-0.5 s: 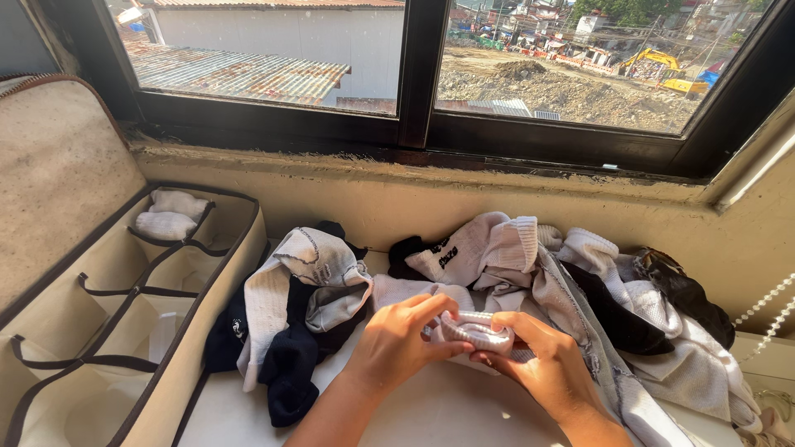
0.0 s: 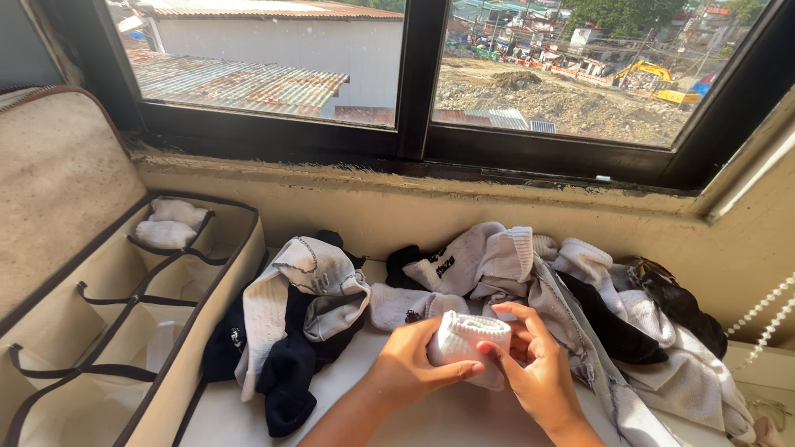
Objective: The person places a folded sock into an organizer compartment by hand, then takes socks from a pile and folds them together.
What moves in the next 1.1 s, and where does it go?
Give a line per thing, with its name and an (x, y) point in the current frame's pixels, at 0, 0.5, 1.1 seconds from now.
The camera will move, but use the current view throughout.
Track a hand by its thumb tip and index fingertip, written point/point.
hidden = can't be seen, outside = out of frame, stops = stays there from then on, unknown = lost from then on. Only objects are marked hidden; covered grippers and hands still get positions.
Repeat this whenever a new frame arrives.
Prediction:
folded white sock: (470, 344) (470, 335) (463, 326)
left hand: (479, 370)/(464, 342) (456, 319)/(465, 328) (445, 326)/(452, 311)
right hand: (482, 348)/(495, 310) (489, 351)/(484, 328) (482, 344)/(482, 316)

